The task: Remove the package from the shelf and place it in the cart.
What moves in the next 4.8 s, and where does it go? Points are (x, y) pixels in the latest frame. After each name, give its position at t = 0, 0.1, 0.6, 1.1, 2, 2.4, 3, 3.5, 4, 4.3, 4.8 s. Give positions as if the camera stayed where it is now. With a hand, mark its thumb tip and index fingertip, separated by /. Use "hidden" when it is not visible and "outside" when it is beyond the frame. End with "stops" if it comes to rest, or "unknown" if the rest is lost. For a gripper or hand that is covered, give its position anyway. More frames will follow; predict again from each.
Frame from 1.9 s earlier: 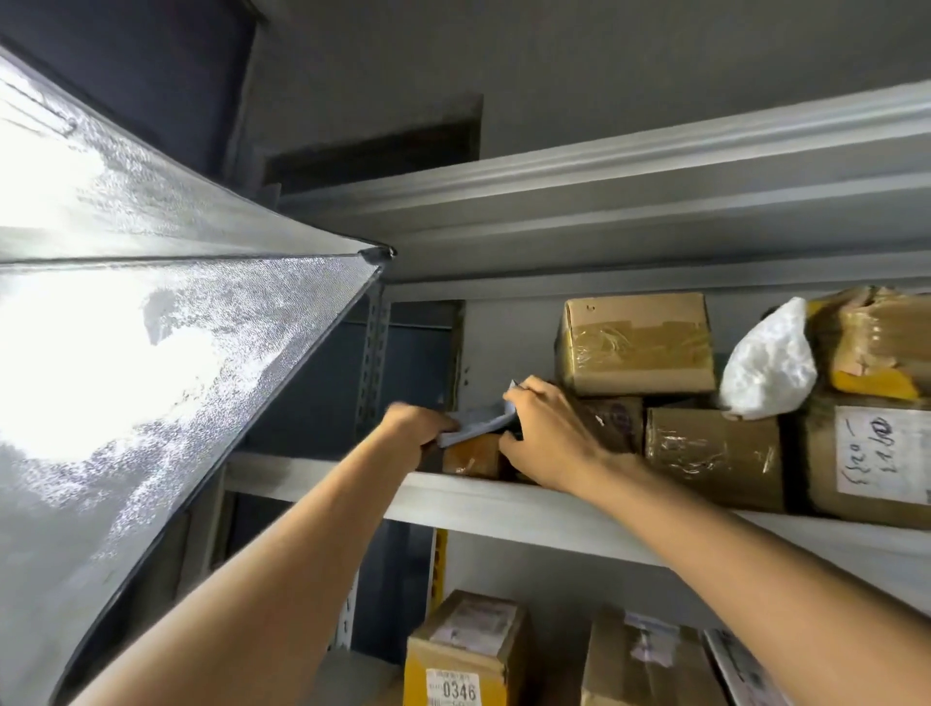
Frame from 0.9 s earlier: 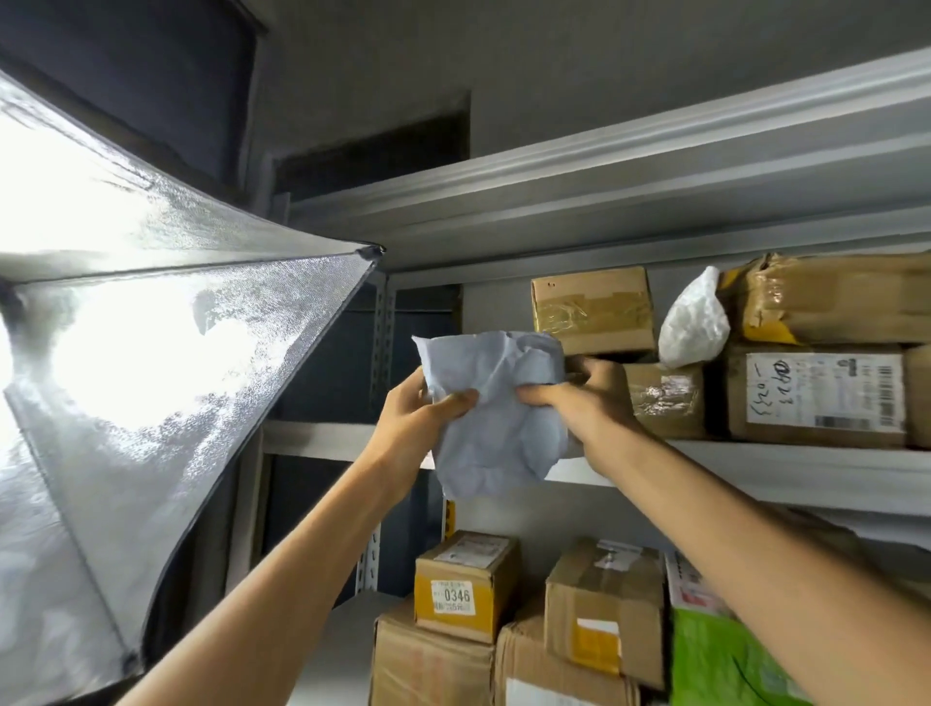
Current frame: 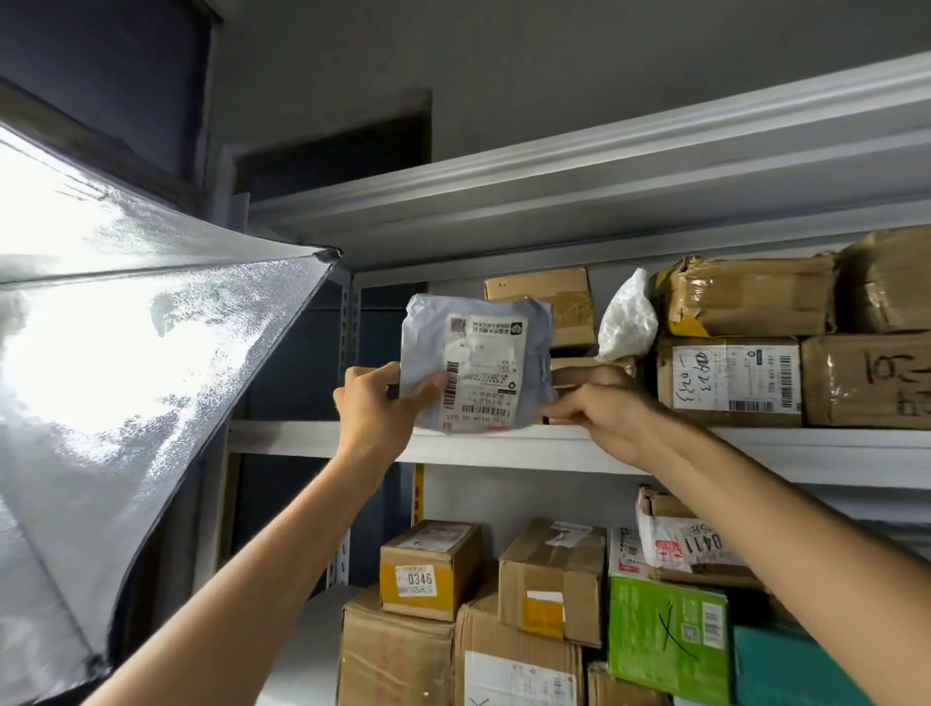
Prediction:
gray plastic mailer: (477, 364) (474, 372) (449, 386) (367, 364) (343, 408) stops
small orange-brown box with white label: (408, 404) (408, 404) (408, 404) (408, 404) (415, 405) (408, 403) (437, 382) (481, 393) (512, 418) (492, 431) (415, 394)
left hand: (447, 371)/(434, 386) (448, 379)/(439, 391) (424, 419)/(391, 397) (355, 399)/(323, 374) (397, 399)/(397, 377) (388, 401)/(399, 403) (444, 420)/(416, 394) (465, 411)/(427, 374) (471, 402)/(470, 397) (455, 430)/(446, 410) (387, 401)/(373, 383)
right hand: (543, 417)/(535, 399) (525, 403)/(527, 394) (492, 397)/(525, 368) (388, 375)/(415, 351) (441, 405)/(433, 385) (420, 419)/(423, 384) (463, 406)/(464, 381) (468, 429)/(500, 385) (559, 356)/(541, 405) (519, 417)/(526, 395) (441, 394)/(442, 369)

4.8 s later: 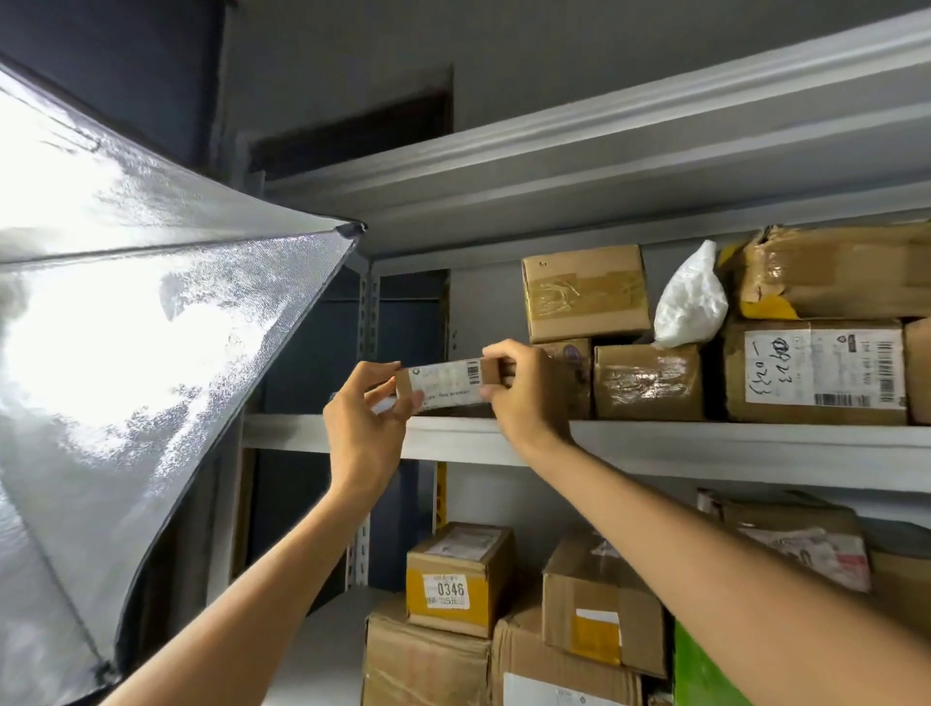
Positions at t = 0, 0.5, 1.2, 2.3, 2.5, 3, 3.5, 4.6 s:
small orange-brown box with white label: (448, 384) (421, 397) (420, 396) (420, 396) (420, 396) (420, 396) (420, 396) hidden
taped brown box with slanted label: (586, 293) (586, 293) (576, 289) (561, 309) (562, 308) (580, 357) (816, 395) hidden
left hand: (418, 392)/(402, 372) (404, 394)/(390, 379) (575, 283)/(536, 274) (525, 255)/(518, 282) (526, 307)/(515, 291) (569, 508)/(515, 373) (817, 603)/(721, 402) unknown
right hand: (478, 385)/(478, 357) (444, 400)/(451, 387) (605, 300)/(633, 234) (577, 241)/(637, 239) (575, 316)/(627, 261) (642, 502)/(671, 344) outside unknown

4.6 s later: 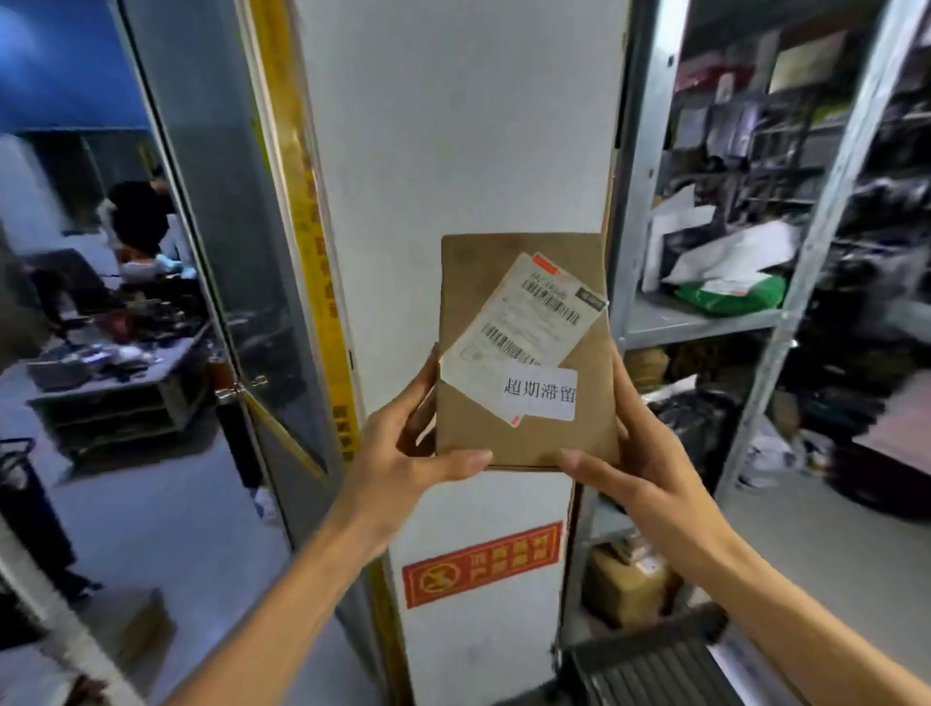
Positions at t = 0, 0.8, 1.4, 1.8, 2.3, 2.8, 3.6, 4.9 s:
taped brown box with slanted label: (525, 349) (754, 427) (783, 511) (771, 567) (728, 643) (712, 649) stops
left hand: (490, 465)/(453, 353) (696, 460)/(710, 413) (739, 517)/(755, 494) (729, 574)/(742, 551) (700, 640)/(707, 619) (681, 637)/(690, 626) (789, 551)/(795, 547) (688, 434)/(680, 422)
right hand: (561, 460)/(604, 340) (743, 489)/(815, 442) (775, 537)/(810, 508) (766, 579)/(806, 579) (721, 665)/(751, 664) (695, 673)/(725, 678) (817, 566)/(826, 569) (725, 417)/(744, 413)

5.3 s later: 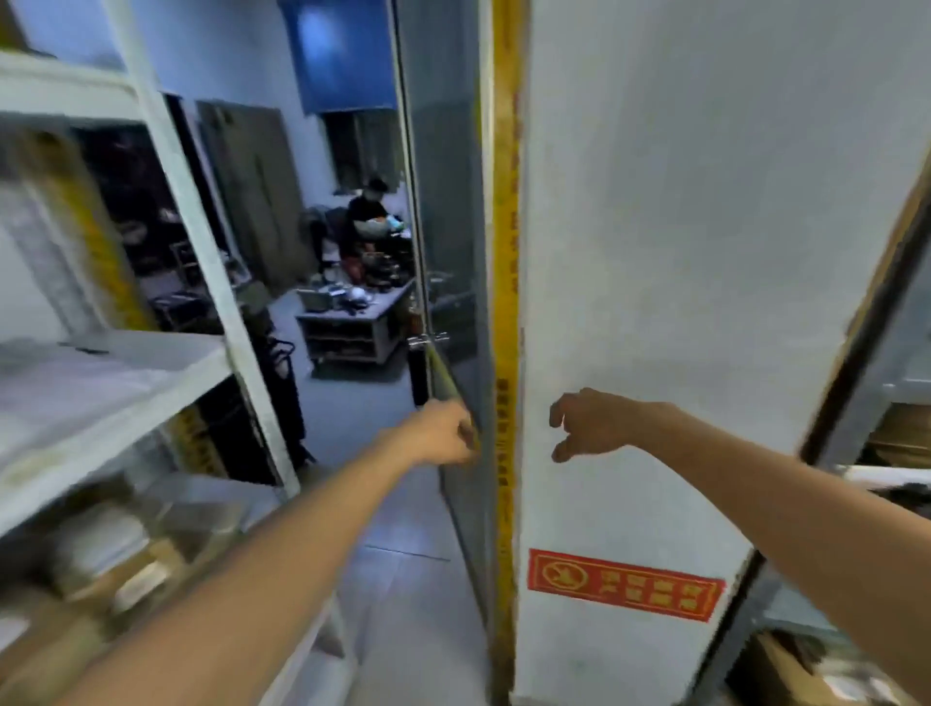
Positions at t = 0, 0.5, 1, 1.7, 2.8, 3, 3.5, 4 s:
left hand: (470, 462)/(469, 449) outside unknown
right hand: (545, 455)/(550, 430) outside unknown

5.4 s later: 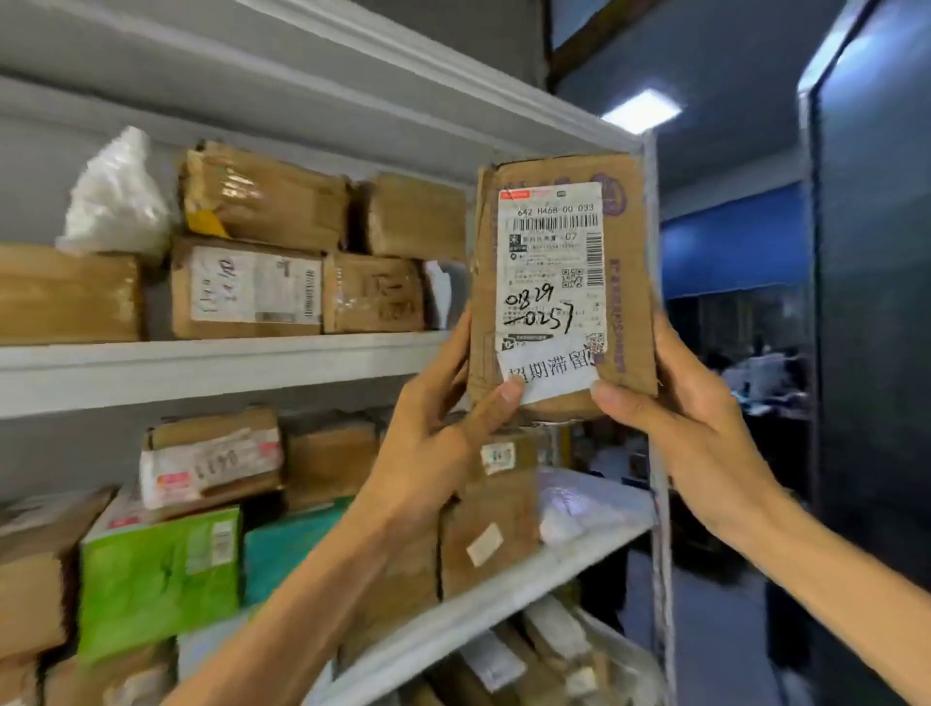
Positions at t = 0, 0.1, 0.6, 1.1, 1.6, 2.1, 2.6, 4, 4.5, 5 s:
brown box marked 0829-0257: (561, 285) (673, 309) outside hidden hidden hidden hidden hidden hidden hidden
left hand: (519, 384)/(495, 296) (626, 406)/(602, 327) outside unknown
right hand: (598, 393)/(613, 287) (710, 414)/(733, 307) outside unknown

